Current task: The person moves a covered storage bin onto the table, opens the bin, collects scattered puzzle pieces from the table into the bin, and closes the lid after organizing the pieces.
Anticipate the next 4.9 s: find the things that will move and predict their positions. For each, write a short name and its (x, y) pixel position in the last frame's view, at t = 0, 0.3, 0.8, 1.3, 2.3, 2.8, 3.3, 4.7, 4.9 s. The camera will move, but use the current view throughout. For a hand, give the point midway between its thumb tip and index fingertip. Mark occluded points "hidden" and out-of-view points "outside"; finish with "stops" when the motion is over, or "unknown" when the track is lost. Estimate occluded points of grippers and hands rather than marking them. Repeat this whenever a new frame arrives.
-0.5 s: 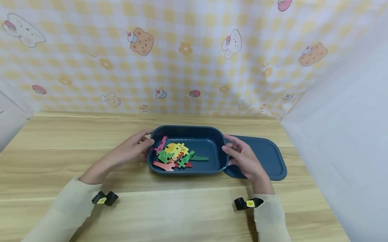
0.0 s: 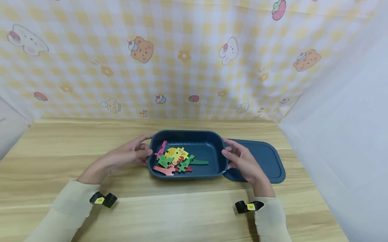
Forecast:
right hand: (221, 145) (221, 146) (220, 146) (221, 145) (263, 149) (280, 162) (280, 163) (283, 160) (283, 154)

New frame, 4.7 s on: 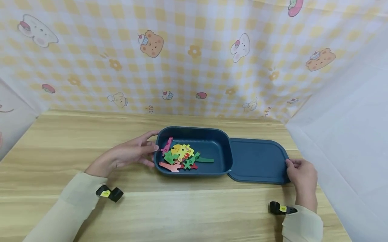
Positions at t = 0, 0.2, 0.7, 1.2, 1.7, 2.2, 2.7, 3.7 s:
dark blue bin lid: (258, 161) (262, 159) (274, 152) (252, 147) (226, 148) (216, 148) (203, 148) (194, 149)
right hand: (289, 162) (291, 155) (305, 152) (283, 142) (256, 141) (246, 141) (233, 142) (226, 143)

